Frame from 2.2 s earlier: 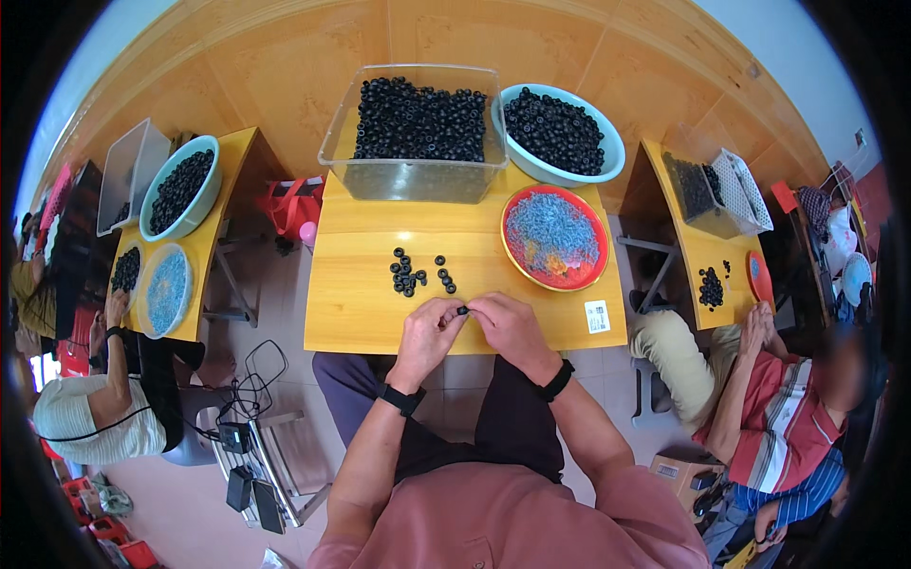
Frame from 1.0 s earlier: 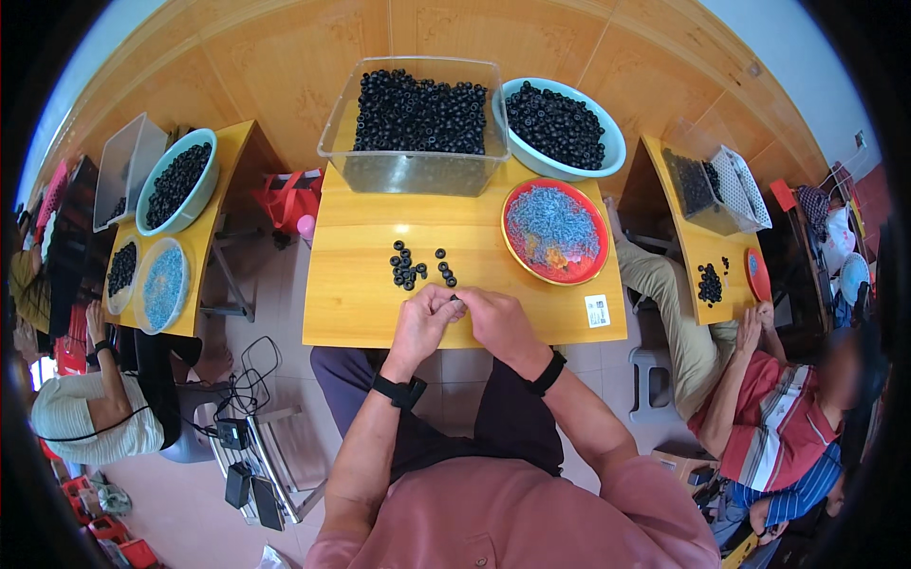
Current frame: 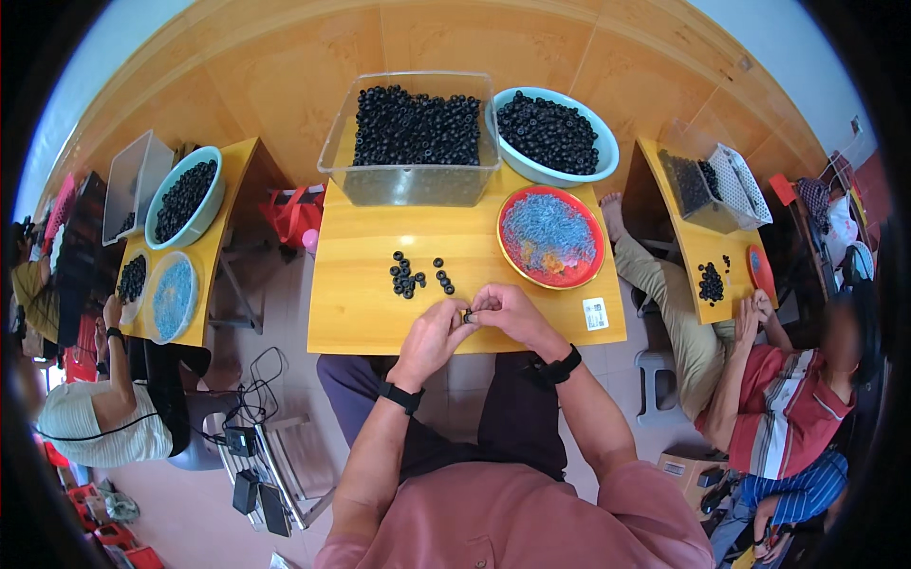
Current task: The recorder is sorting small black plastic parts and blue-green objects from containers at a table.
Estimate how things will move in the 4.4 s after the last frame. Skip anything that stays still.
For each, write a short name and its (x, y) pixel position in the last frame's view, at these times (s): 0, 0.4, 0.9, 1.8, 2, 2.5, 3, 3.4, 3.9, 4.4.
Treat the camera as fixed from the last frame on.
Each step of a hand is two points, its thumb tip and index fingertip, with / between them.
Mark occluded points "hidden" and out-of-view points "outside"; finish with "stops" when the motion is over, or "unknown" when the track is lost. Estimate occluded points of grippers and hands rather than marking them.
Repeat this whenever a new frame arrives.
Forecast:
small black plastic wheel: (448, 289) (448, 289) (448, 289) (451, 288) (453, 287) (454, 304) stops
left hand: (475, 325)/(463, 311) (481, 336)/(462, 329) (482, 332)/(466, 323) (464, 322)/(460, 322) (445, 306)/(444, 298) (451, 310)/(447, 299) (452, 315)/(448, 305) stops
right hand: (472, 315)/(473, 312) (473, 326)/(470, 325) (474, 320)/(472, 318) (451, 293)/(459, 283) (459, 294)/(462, 283) (460, 311)/(460, 301) (521, 269)/(520, 267) (548, 264)/(546, 263) (557, 261)/(553, 255) (498, 290)/(500, 281)

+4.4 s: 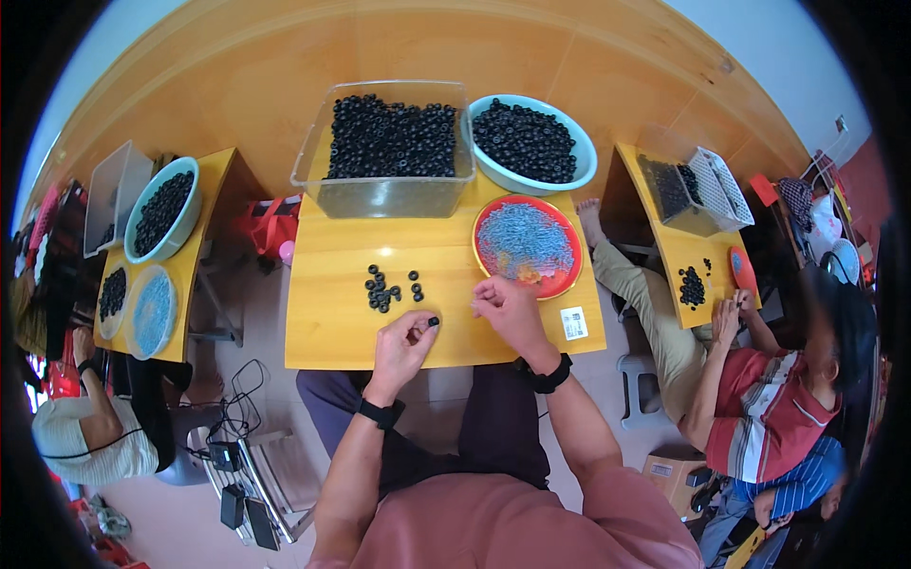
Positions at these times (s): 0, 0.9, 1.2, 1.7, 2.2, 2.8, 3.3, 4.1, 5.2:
small black plastic wheel: (433, 321) (432, 317) (432, 319) (433, 325) (450, 338) (440, 325) stops
tiny blue plastic pin: (475, 299) (443, 315) (440, 318) hidden hidden hidden hidden hidden hidden
left hand: (435, 326)/(431, 317) (434, 324)/(429, 314) (433, 326)/(431, 314) (440, 331)/(436, 318) (451, 344)/(449, 330) (444, 330)/(438, 320) stops
right hand: (474, 301)/(477, 292) (446, 314)/(448, 311) (441, 317)/(443, 314) (438, 326)/(445, 318) (411, 296)/(407, 294) (449, 305)/(453, 298) (460, 314)/(460, 307) (450, 325)/(451, 318) (449, 319)/(448, 317)

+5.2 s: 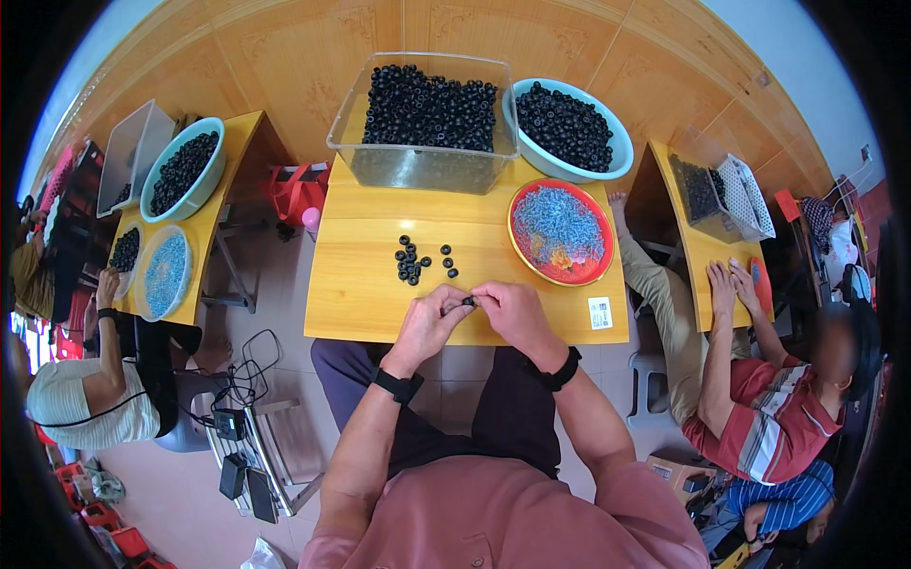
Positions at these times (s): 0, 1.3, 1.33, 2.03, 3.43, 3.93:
small black plastic wheel: (453, 273) (453, 273) (453, 273) (453, 273) hidden (460, 296)
left hand: (468, 309)/(462, 301) (489, 312)/(473, 297) (488, 315)/(471, 300) (477, 321)/(465, 313) (460, 300)/(454, 294) (463, 303)/(459, 288)
right hand: (478, 296)/(477, 295) (480, 305)/(480, 307) (479, 305)/(478, 306) (470, 309)/(471, 307) (459, 277)/(465, 274) (463, 294)/(458, 303)

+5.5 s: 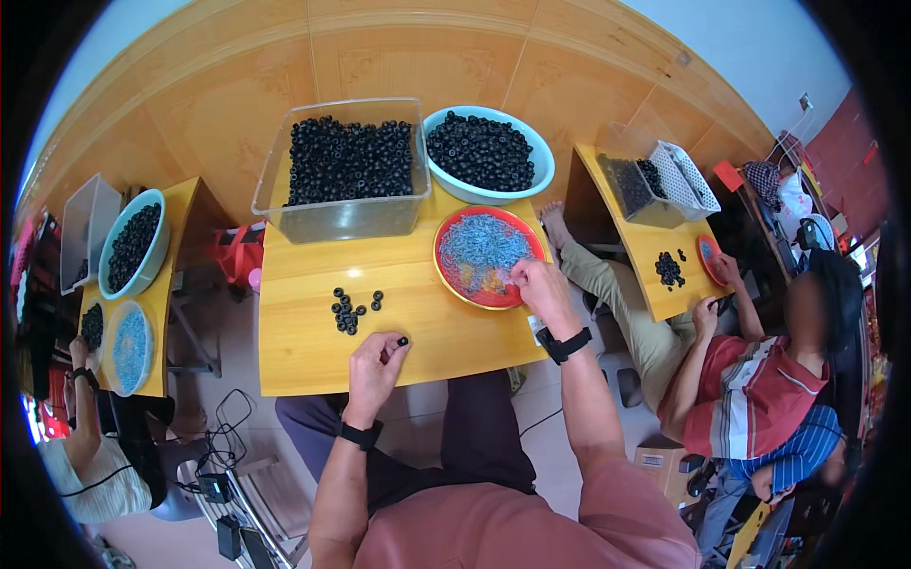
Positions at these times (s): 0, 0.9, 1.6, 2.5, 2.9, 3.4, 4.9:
small black plastic wheel: (403, 341) (404, 341) (403, 341) (410, 344) (414, 342) (421, 347) (409, 341)
tiny blue plastic pin: hidden (460, 298) (415, 343) hidden hidden hidden hidden
right hand: (522, 276)/(516, 274) (464, 306)/(461, 297) (419, 343)/(425, 337) (413, 342)/(417, 338) (407, 317)/(409, 313) (369, 313)/(364, 315) (419, 339)/(417, 331)

